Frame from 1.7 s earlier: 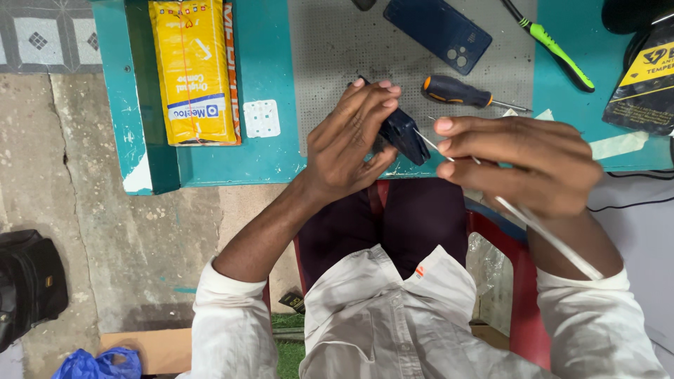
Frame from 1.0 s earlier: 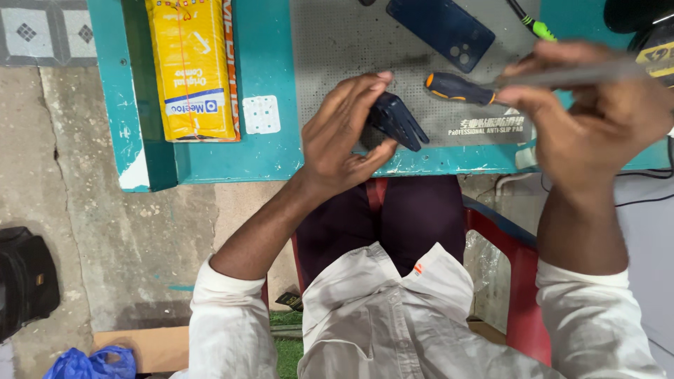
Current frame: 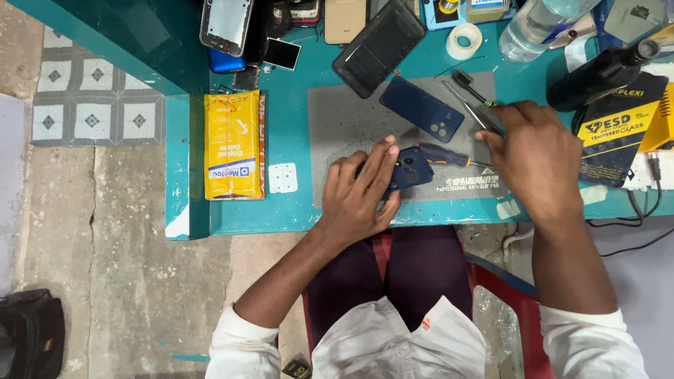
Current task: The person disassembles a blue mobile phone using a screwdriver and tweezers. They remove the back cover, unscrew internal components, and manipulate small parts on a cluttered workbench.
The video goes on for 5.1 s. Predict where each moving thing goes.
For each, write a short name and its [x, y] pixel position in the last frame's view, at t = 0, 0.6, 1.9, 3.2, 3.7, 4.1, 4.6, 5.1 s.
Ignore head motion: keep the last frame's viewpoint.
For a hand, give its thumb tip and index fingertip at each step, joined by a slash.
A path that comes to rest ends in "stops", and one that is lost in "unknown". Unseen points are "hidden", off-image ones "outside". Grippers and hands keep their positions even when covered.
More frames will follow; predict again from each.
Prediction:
dark blue mobile phone: [398, 171] [396, 169] [402, 161] [372, 179] [374, 179] stops
metal tweezers: [470, 108] [480, 126] stops
black and orange screwdriver: [451, 157] [451, 157] [451, 157] [451, 157] [449, 157] [478, 130] [471, 160] [459, 172]
left hand: [393, 186]/[391, 145] [390, 188]/[390, 147] [389, 183]/[392, 143] [385, 205]/[385, 165] [388, 205]/[385, 165] [388, 206]/[387, 165] stops
right hand: [478, 137]/[494, 111] [496, 169]/[504, 157] [504, 261]/[515, 237] [464, 177]/[480, 141] [444, 169]/[452, 148] [459, 136]/[520, 110] [448, 159]/[510, 150] [443, 168]/[485, 167]

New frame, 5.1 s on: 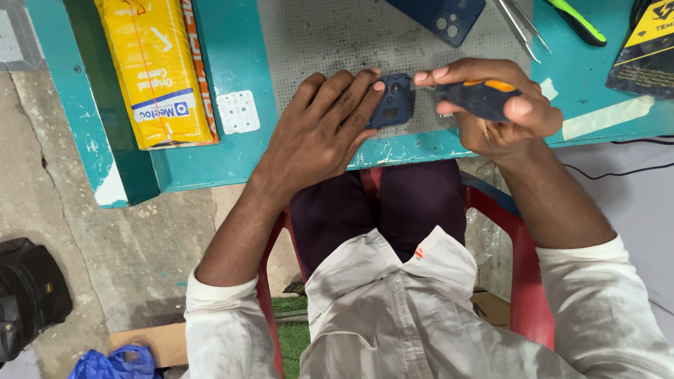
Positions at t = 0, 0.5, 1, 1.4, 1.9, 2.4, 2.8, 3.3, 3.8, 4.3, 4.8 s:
dark blue mobile phone: [363, 104] [366, 111] [361, 118] [361, 119] [362, 118] [358, 109] [358, 111] [358, 110] [358, 111] [354, 109] [345, 111]
black and orange screwdriver: [472, 98] [440, 105] [422, 95] [416, 88] [419, 78] [413, 63] [405, 71] [419, 53] [417, 54] [405, 64] [412, 52]
left hand: [376, 135]/[379, 84] [373, 139]/[376, 86] [375, 148]/[372, 100] [375, 148]/[371, 100] [372, 148]/[373, 99] [375, 145]/[371, 93] [374, 141]/[370, 92] [372, 144]/[369, 94] [372, 144]/[372, 92] [373, 135]/[364, 85] [391, 86]/[396, 74]
right hand: [449, 86]/[513, 92] [430, 114]/[432, 116] [411, 114]/[422, 96] [426, 85]/[417, 80] [408, 93]/[413, 62] [394, 91]/[416, 54] [409, 70]/[405, 55] [421, 58]/[433, 31] [385, 87]/[419, 39] [407, 69]/[412, 57] [420, 58]/[434, 38]

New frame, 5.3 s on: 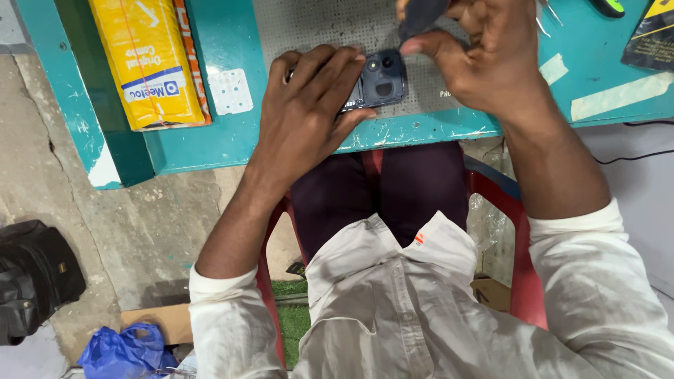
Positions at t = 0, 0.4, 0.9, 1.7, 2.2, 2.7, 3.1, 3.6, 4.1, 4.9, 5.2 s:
black and orange screwdriver: [419, 18] [421, 22] [428, 14] [424, 24] [420, 24] [418, 22] [422, 18] [448, 12] [434, 11] outside outside
left hand: [375, 117]/[357, 58] [379, 116]/[356, 59] [368, 119]/[343, 53] [361, 118]/[349, 64] [363, 122]/[353, 76] [366, 119]/[355, 76] [364, 122]/[359, 84] [366, 120]/[355, 89] [377, 125]/[352, 62] [372, 118]/[357, 89] [369, 120]/[352, 97]
right hand: [411, 35]/outside [396, 65]/[434, 9] [420, 33]/outside [403, 61]/outside [407, 58]/[423, 4] [409, 53]/outside [409, 53]/outside [422, 41]/outside [408, 38]/outside [432, 13]/outside [434, 11]/outside

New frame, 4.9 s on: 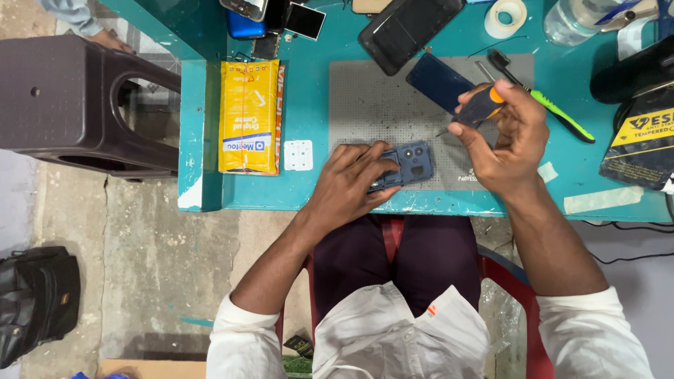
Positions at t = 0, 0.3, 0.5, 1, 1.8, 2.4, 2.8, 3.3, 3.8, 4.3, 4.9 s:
dark blue mobile phone: [385, 166] [388, 166] [393, 166] [397, 166] [392, 165] [395, 167] [396, 169] [391, 171] [397, 184] [402, 184] [394, 180]
black and orange screwdriver: [474, 109] [475, 110] [482, 106] [455, 106] [445, 117] stops
left hand: [398, 191]/[391, 166] [395, 191]/[387, 171] [397, 190]/[385, 174] [401, 185]/[383, 180] [397, 187]/[384, 174] [395, 188]/[385, 174] [396, 191]/[386, 176] [394, 191]/[382, 178] [395, 202]/[379, 182] [395, 201]/[391, 160] [390, 188]/[397, 147]
right hand: [451, 126]/[500, 85] [452, 124]/[501, 85] [454, 122]/[508, 78] [441, 128]/[442, 91] [553, 292]/[573, 286] [511, 321]/[521, 335] unknown

